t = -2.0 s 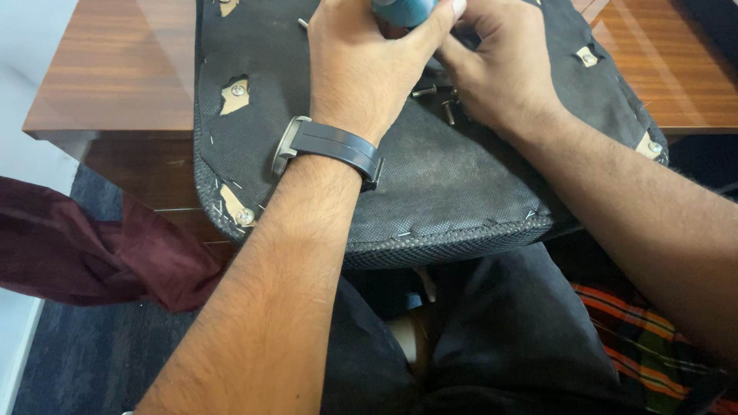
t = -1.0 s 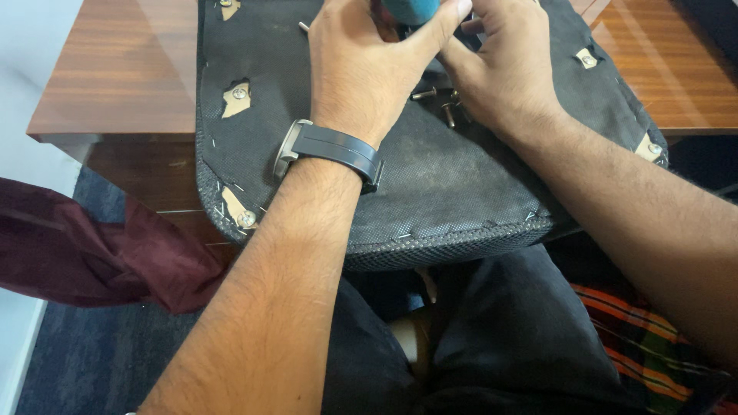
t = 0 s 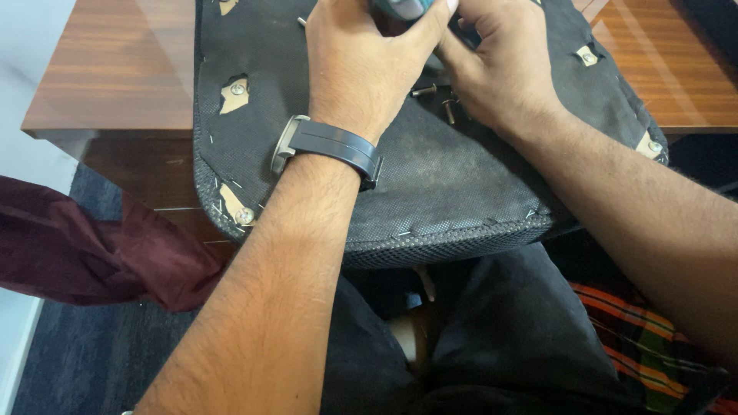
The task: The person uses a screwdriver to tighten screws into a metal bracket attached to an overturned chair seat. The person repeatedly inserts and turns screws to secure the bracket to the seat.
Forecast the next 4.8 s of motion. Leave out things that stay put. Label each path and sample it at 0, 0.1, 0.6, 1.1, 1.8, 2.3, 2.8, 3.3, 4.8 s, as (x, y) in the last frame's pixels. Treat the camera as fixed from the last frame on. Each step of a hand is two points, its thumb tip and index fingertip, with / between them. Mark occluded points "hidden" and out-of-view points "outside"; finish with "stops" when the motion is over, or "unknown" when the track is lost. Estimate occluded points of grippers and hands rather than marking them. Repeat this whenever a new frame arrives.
teal and grey screwdriver: (402, 8) (424, 5) (401, 9) (398, 10) (398, 10) (393, 15) (403, 7) (402, 13) (408, 9)
left hand: (448, 5)/outside (448, 16)/(414, 6) (436, 17)/(417, 12) (443, 11)/(417, 4) (440, 11)/(412, 5) (447, 11)/(411, 3) (440, 12)/outside (446, 13)/(415, 0) (442, 19)/(422, 4)
right hand: (433, 26)/(436, 28) (439, 18)/(434, 9) (436, 28)/(429, 23) (429, 27)/(426, 20) (430, 28)/(423, 21) (424, 33)/(425, 28) (428, 26)/(425, 16) (426, 23)/(433, 13) (431, 29)/(424, 22)

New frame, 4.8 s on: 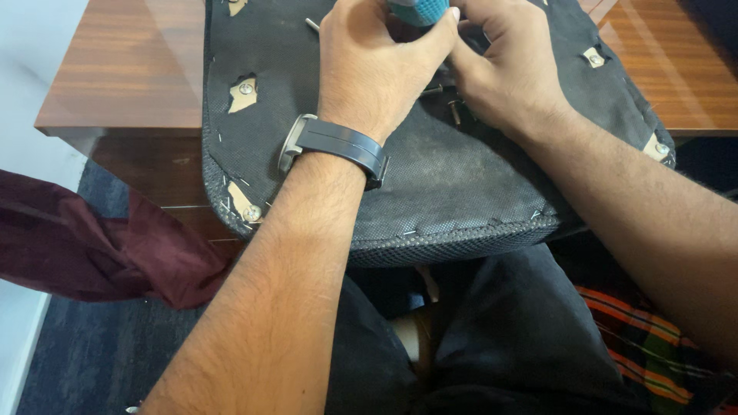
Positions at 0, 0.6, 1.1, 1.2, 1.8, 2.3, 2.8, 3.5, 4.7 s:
teal and grey screwdriver: (417, 10) (430, 10) (447, 8) (442, 8) (460, 12) (439, 13) (444, 11) (443, 9) (449, 15)
left hand: (451, 20)/(431, 5) (455, 21)/outside (457, 25)/(436, 12) (455, 21)/(438, 0) (464, 26)/(445, 12) (462, 31)/(440, 17) (461, 26)/(444, 4) (454, 27)/(433, 7) (467, 33)/(445, 9)
right hand: (440, 30)/(432, 23) (436, 29)/(432, 19) (443, 16)/(443, 9) (443, 19)/(435, 5) (436, 21)/(442, 13) (436, 31)/(432, 19) (438, 28)/(440, 1) (441, 26)/(431, 13) (431, 34)/(429, 26)

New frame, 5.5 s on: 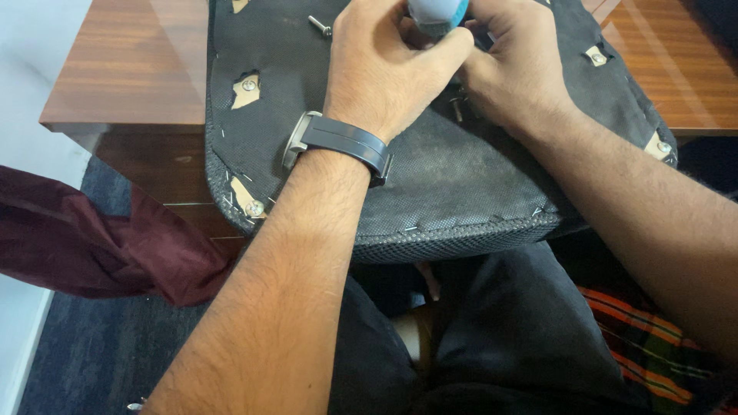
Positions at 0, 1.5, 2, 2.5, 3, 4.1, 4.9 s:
teal and grey screwdriver: (437, 15) (459, 13) (446, 15) (449, 12) (443, 12) (434, 18) (449, 9)
right hand: (433, 35)/(425, 19) (436, 36)/(435, 32) (425, 36)/(425, 18) (437, 24)/(440, 12) (443, 26)/(434, 18) (438, 31)/(428, 27) (444, 17)/(437, 6)

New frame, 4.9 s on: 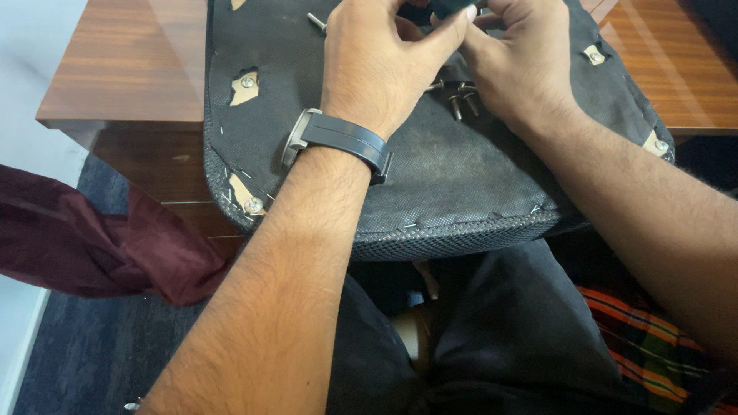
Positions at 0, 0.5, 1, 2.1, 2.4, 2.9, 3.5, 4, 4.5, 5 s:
teal and grey screwdriver: (453, 6) (441, 11) (460, 7) (468, 7) (469, 9) (461, 8) (456, 11) (455, 12) (509, 15) (509, 19)
left hand: (461, 22)/(437, 10) (466, 22)/(441, 5) (472, 26)/(448, 5) (465, 22)/(448, 12) (474, 35)/(452, 19) (472, 27)/(454, 9) (465, 26)/(450, 6) (464, 29)/(445, 6) (464, 26)/(442, 18) (482, 46)/(470, 10)
right hand: (448, 14)/(441, 3) (443, 26)/(437, 23) (448, 19)/(448, 12) (450, 11)/(450, 5) (447, 31)/(442, 16) (447, 15)/(443, 5) (443, 24)/(447, 16) (443, 30)/(434, 16) (456, 33)/(448, 26) (450, 35)/(461, 37)

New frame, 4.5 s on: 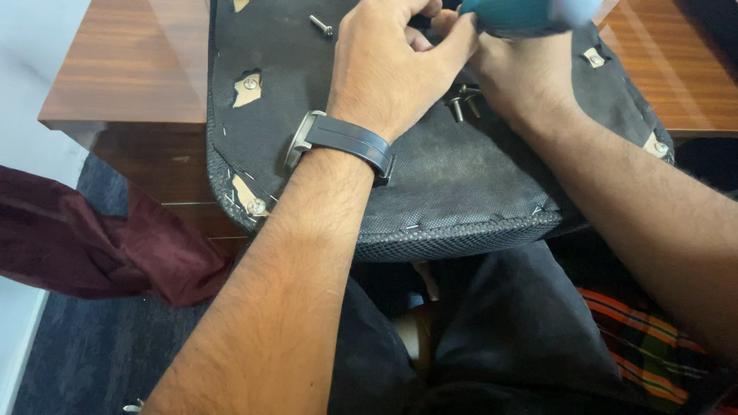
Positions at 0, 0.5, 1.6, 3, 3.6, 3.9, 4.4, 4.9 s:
teal and grey screwdriver: (513, 14) (513, 18) (481, 22) (464, 11) (469, 18) (493, 44) (501, 49) (502, 50)
left hand: (469, 25)/(446, 16) (486, 45)/(475, 9) (487, 51)/(469, 18) (477, 34)/(452, 9) (469, 45)/(459, 7) (477, 63)/(465, 7) (476, 63)/(482, 3) (465, 71)/(452, 21)
right hand: (459, 32)/(452, 24) (453, 34)/(464, 36) (444, 37)/(456, 46) (442, 28)/(446, 22) (446, 36)/(456, 17) (526, 65)/(536, 12) (495, 99)/(545, 34) (494, 92)/(510, 34)

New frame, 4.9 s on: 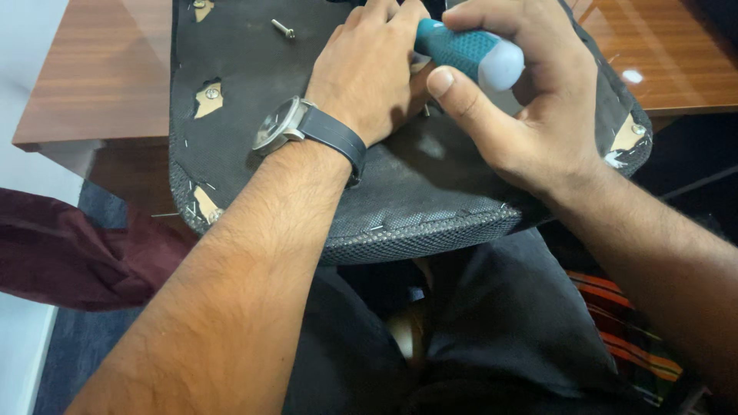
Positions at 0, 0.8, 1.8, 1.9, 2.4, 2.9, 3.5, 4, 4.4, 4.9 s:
teal and grey screwdriver: (457, 50) (447, 50) (439, 56) (442, 55) (445, 48) (455, 55) (442, 51) (448, 52) (464, 32) (460, 32)
left hand: (434, 70)/(417, 21) (420, 85)/(411, 34) (412, 82)/(416, 22) (412, 81)/(416, 35) (415, 87)/(420, 29) (418, 71)/(425, 37) (432, 75)/(432, 20) (437, 77)/(438, 12) (432, 55)/(437, 11) (438, 57)/(435, 17)
right hand: (452, 90)/(463, 34) (433, 91)/(463, 28) (422, 99)/(453, 30) (426, 100)/(460, 26) (434, 91)/(467, 22) (429, 101)/(472, 6) (432, 98)/(455, 31) (433, 100)/(464, 31) (458, 78)/(493, 16) (455, 75)/(489, 17)

